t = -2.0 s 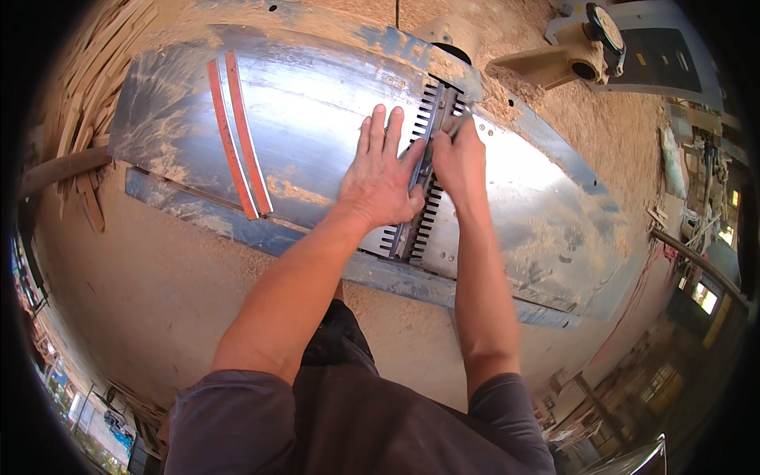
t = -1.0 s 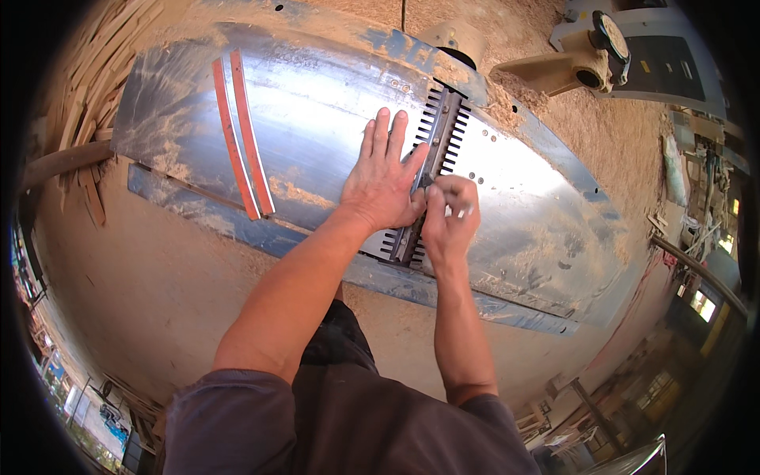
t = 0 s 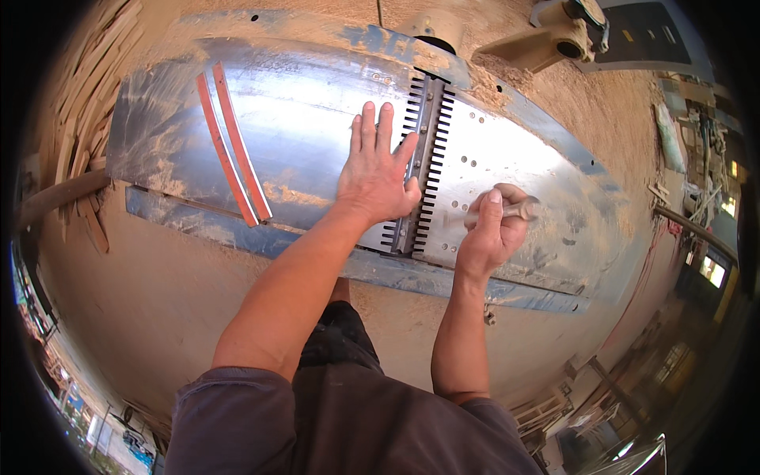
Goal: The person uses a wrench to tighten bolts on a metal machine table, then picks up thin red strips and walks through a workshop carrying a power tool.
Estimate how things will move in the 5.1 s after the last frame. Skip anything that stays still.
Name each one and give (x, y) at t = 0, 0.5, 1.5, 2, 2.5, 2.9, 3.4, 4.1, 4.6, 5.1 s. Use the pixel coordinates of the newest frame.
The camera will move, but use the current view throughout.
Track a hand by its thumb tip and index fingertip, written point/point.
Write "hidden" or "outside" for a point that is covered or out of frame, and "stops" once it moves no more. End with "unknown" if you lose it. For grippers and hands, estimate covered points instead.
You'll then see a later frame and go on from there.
silver open-ended wrench: (506, 211) (397, 252) (383, 254) (391, 255) (385, 252) (388, 252) (391, 252) hidden hidden (433, 268)
cylindrical steel cutter head: (419, 164) (419, 164) (421, 162) (412, 164) (412, 159) (410, 162) (413, 162) (419, 171) (426, 167) (405, 154)
left hand: (411, 177)/(410, 132) (403, 174)/(409, 132) (402, 173)/(401, 126) (433, 124)/(408, 58) (415, 112)/(402, 51) (424, 130)/(398, 54) (418, 127)/(405, 56) (435, 147)/(420, 66) (431, 149)/(420, 77) (412, 127)/(407, 55)
right hand: (492, 193)/(492, 192) (387, 257)/(411, 232) (377, 260)/(403, 234) (383, 261)/(408, 237) (382, 256)/(410, 230) (371, 258)/(397, 228) (387, 256)/(413, 229) (387, 243)/(403, 212) (394, 237)/(399, 226) (436, 266)/(435, 259)

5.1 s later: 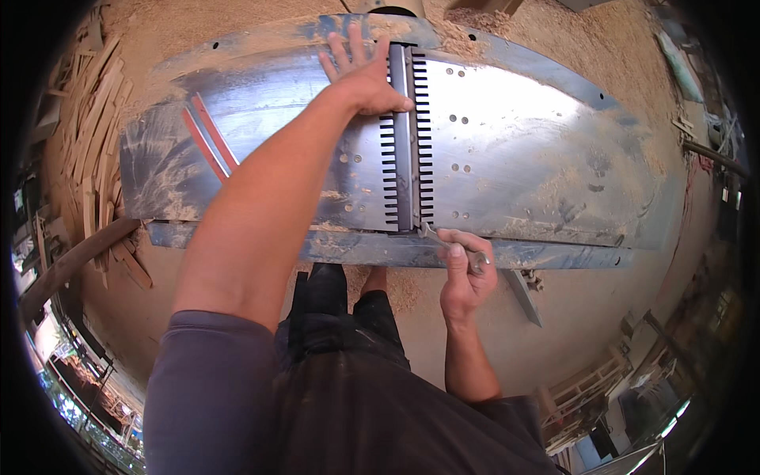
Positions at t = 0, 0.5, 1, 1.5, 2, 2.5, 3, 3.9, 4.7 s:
silver open-ended wrench: (454, 247) (450, 258) (445, 258) (446, 247) (452, 171) (449, 201) (441, 207) hidden (440, 211)
cylindrical steel cutter head: (406, 135) (414, 143) stops
left hand: (406, 106)/(380, 37) (410, 109)/(388, 37) (415, 101)/(386, 27) (422, 115)/(390, 36) (417, 116)/(389, 42) (419, 108)/(399, 43) (418, 110)/(406, 51) (410, 161)/(393, 113) (412, 157)/(401, 113)
right hand: (456, 244)/(453, 237) (448, 260)/(451, 253) (442, 259)/(444, 250) (464, 262)/(460, 252) (442, 162)/(435, 159) (483, 192)/(480, 177) (460, 202)/(454, 195) (459, 171)/(449, 168) (464, 212)/(459, 201)

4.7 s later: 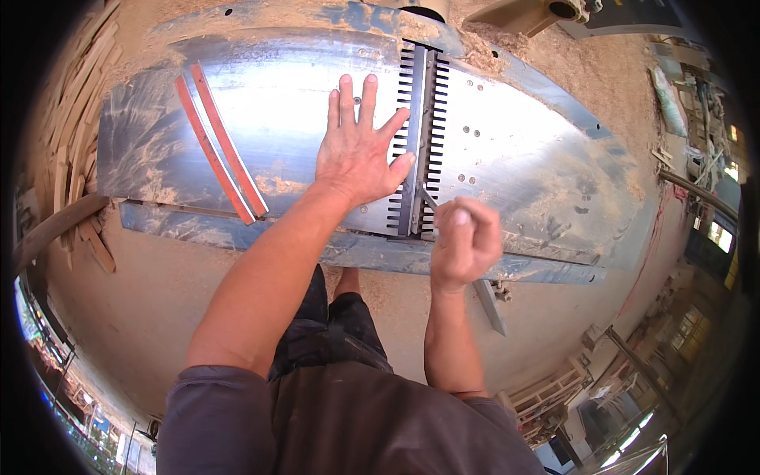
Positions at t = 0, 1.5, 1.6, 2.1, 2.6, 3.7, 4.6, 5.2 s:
silver open-ended wrench: (437, 209) (439, 227) (437, 233) (448, 174) (452, 243) (451, 175) (438, 152) (430, 112)
left hand: (408, 153)/(403, 107) (403, 154)/(400, 109) (403, 154)/(400, 109) (403, 154)/(400, 109) (403, 151)/(402, 106) (405, 156)/(402, 111) (406, 159)/(401, 114) (420, 165)/(400, 110)
right hand: (461, 212)/(457, 201) (433, 222)/(436, 221) (430, 225)/(432, 225) (437, 173)/(441, 168) (440, 236)/(445, 234) (436, 166)/(439, 167) (459, 119)/(456, 115) (439, 62)/(438, 59)

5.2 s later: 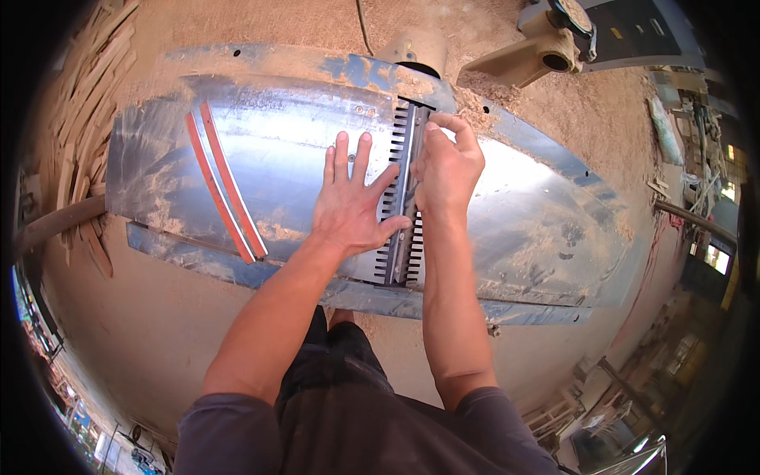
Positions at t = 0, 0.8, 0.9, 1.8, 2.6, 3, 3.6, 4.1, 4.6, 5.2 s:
silver open-ended wrench: (420, 172) (433, 164) (426, 167) (438, 143) (429, 135) (438, 142) (439, 156) (435, 156) (428, 140) (449, 99)
right hand: (431, 124)/(431, 120) (459, 118)/(459, 113) (450, 128)/(452, 121) (451, 73)/(445, 72) (438, 80)/(442, 72) (445, 123)/(443, 125) (431, 150)/(433, 145) (451, 146)/(452, 138) (461, 137)/(455, 138) (451, 74)/(448, 75)

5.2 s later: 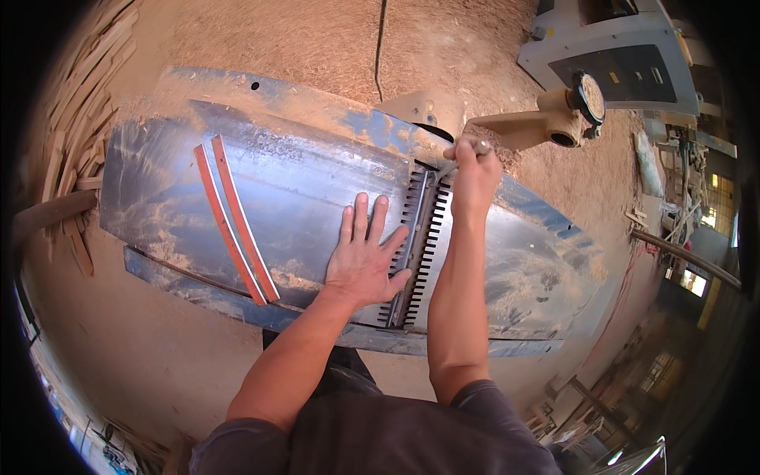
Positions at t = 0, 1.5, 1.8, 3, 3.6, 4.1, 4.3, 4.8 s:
silver open-ended wrench: (457, 164) (459, 148) (462, 185) (447, 178) (441, 247) (451, 241) (443, 263) (444, 225)
right hand: (463, 141)/(460, 139) (452, 153)/(452, 152) (443, 178)/(446, 181) (436, 189)/(443, 186) (426, 231)/(430, 233) (434, 237)/(439, 236) (425, 255)/(430, 258) (426, 230)/(430, 229)

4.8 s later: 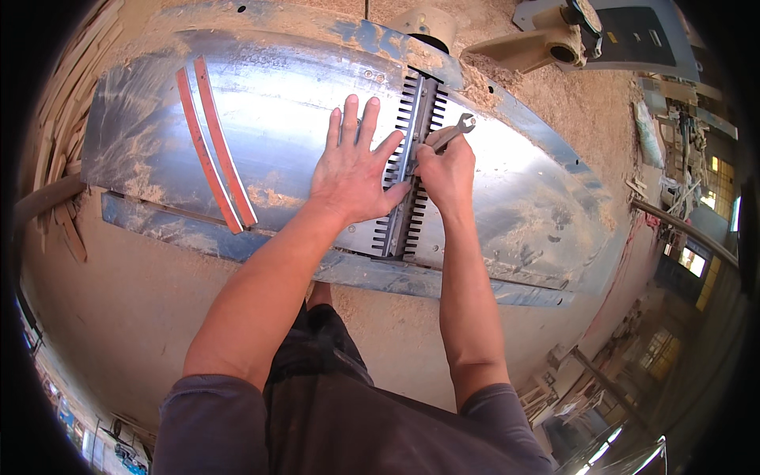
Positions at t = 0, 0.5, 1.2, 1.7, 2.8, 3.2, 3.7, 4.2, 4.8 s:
silver open-ended wrench: (444, 139) (447, 182) (452, 155) (442, 137) (445, 182) (429, 227) (431, 252) (422, 226) (408, 277)
right hand: (424, 145)/(429, 145) (425, 168)/(431, 174) (432, 152)/(439, 155) (424, 147)/(431, 150) (422, 182)/(430, 183) (411, 207)/(416, 209) (412, 242)/(418, 241) (404, 230)/(409, 229) (406, 268)/(400, 272)

